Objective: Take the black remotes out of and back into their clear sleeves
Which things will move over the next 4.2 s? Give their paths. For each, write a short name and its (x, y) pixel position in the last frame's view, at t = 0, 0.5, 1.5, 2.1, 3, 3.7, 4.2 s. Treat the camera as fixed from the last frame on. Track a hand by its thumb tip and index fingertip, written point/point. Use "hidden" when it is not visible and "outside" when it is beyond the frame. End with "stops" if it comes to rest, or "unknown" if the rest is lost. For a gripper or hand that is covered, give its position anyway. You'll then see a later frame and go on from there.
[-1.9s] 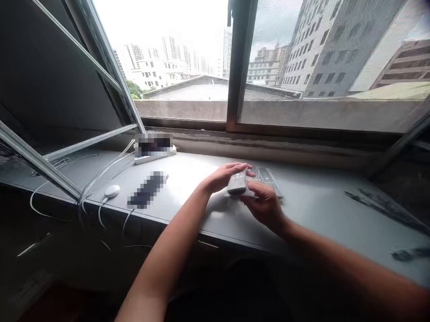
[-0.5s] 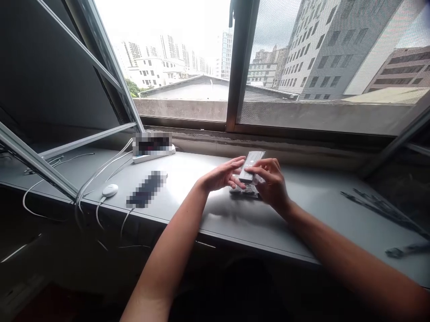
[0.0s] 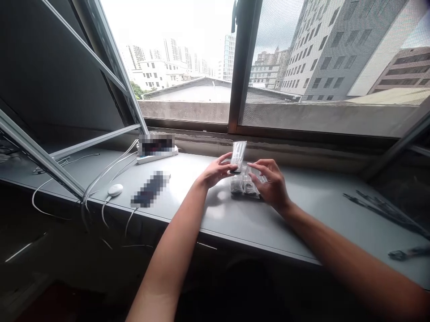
black remote in clear sleeve: (237, 158) (223, 176) stops
left hand: (237, 167)/(235, 153) (226, 185)/(221, 170) (250, 193)/(243, 177) (248, 195)/(245, 178) (246, 191)/(244, 176) (244, 156)/(243, 156) (243, 162)/(244, 163)
right hand: (252, 173)/(248, 165) (246, 179)/(243, 168) (255, 196)/(248, 176) (251, 197)/(244, 177) (250, 193)/(243, 177) (264, 175)/(265, 169) (266, 179)/(273, 169)

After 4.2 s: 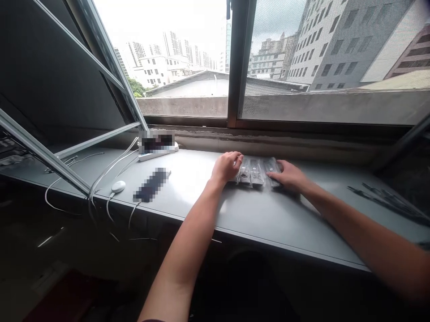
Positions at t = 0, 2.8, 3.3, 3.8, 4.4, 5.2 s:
black remote: (277, 170) (276, 172) (276, 172) (276, 172) (279, 155) (248, 169)
clear plastic sleeve: (277, 170) (276, 172) (276, 172) (276, 172) (277, 153) (248, 169)

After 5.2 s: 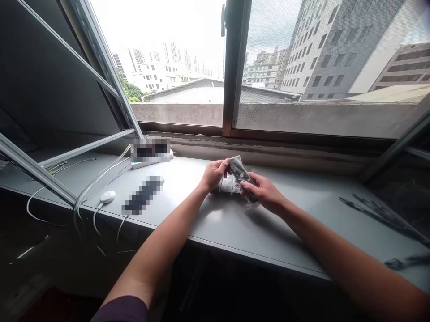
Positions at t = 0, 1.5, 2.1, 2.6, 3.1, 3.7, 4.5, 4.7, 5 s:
black remote: (243, 180) (237, 185) (238, 189) (239, 190) (240, 191) (242, 193) (251, 188) (256, 184) (250, 191)
clear plastic sleeve: (243, 180) (237, 185) (237, 187) (235, 184) (234, 177) (230, 174) (215, 163) (220, 163) (224, 171)
left hand: (231, 159)/(230, 173) (228, 157)/(224, 172) (229, 158)/(228, 172) (231, 160)/(228, 173) (233, 163)/(231, 176) (232, 162)/(229, 175) (201, 152)/(204, 151) (210, 153)/(215, 152) (221, 159)/(229, 159)
right hand: (240, 183)/(238, 177) (234, 186)/(234, 193) (234, 186)/(233, 194) (233, 186)/(233, 195) (233, 186)/(232, 196) (233, 187)/(233, 194) (239, 181)/(238, 184) (244, 176)/(241, 171) (238, 184)/(230, 179)

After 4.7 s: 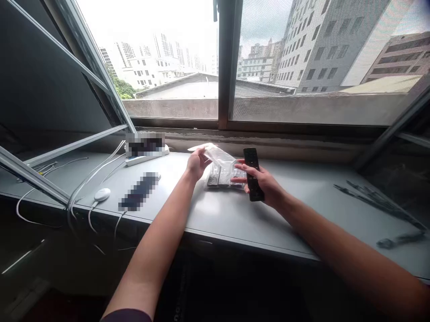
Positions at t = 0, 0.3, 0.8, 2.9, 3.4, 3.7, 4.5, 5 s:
black remote: (254, 174) (248, 182) (241, 195) (255, 176) (254, 175) (252, 165) (246, 162) (242, 168)
clear plastic sleeve: (216, 155) (221, 162) (211, 164) (173, 195) stops
left hand: (206, 147)/(212, 145) (218, 151)/(226, 152) (207, 148)/(214, 150) unknown
right hand: (241, 167)/(238, 163) (236, 175)/(227, 172) (229, 195)/(220, 194) (254, 158)/(241, 167) (254, 162)/(242, 163) (254, 160)/(248, 161) (246, 167)/(245, 161) (244, 173)/(240, 164)

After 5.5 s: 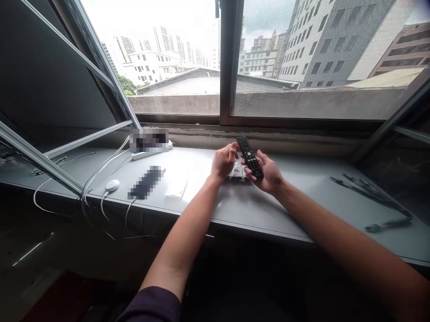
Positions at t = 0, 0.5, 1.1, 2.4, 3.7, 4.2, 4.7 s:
black remote: (249, 158) (250, 159) (248, 156) (242, 156) (247, 153) (241, 150) hidden
right hand: (254, 151)/(247, 156) (249, 154)/(245, 153) (255, 154)/(245, 154) (249, 156)/(239, 157) (251, 156)/(243, 156) (243, 160)/(241, 156) (240, 164)/(242, 157)

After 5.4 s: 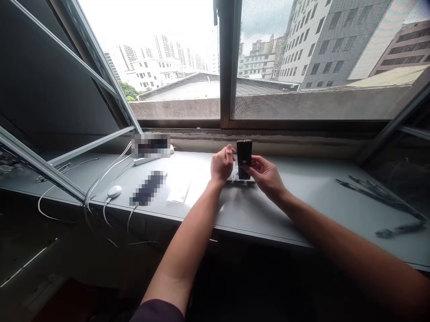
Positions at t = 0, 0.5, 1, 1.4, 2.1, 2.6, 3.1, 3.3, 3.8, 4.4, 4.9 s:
black remote: hidden (250, 166) (265, 172) (264, 163) (264, 163) (264, 163) (264, 163) (264, 163) (264, 163) hidden hidden
left hand: (230, 145)/(236, 154) (232, 147)/(237, 156) (237, 160)/(239, 161) (240, 161)/(241, 157) (247, 169)/(246, 167) (240, 168)/(244, 167) (239, 168)/(244, 167) (240, 168)/(245, 167) (241, 168)/(245, 168) (241, 168)/(245, 168) (247, 172)/(251, 166)
right hand: (243, 166)/(244, 160) (248, 161)/(248, 151) (259, 165)/(260, 159) (255, 166)/(256, 166) (250, 170)/(250, 170) (247, 187)/(242, 171) (248, 183)/(246, 182) (247, 182)/(249, 184) (248, 184)/(249, 181) (248, 178)/(250, 179) (249, 175)/(250, 176)

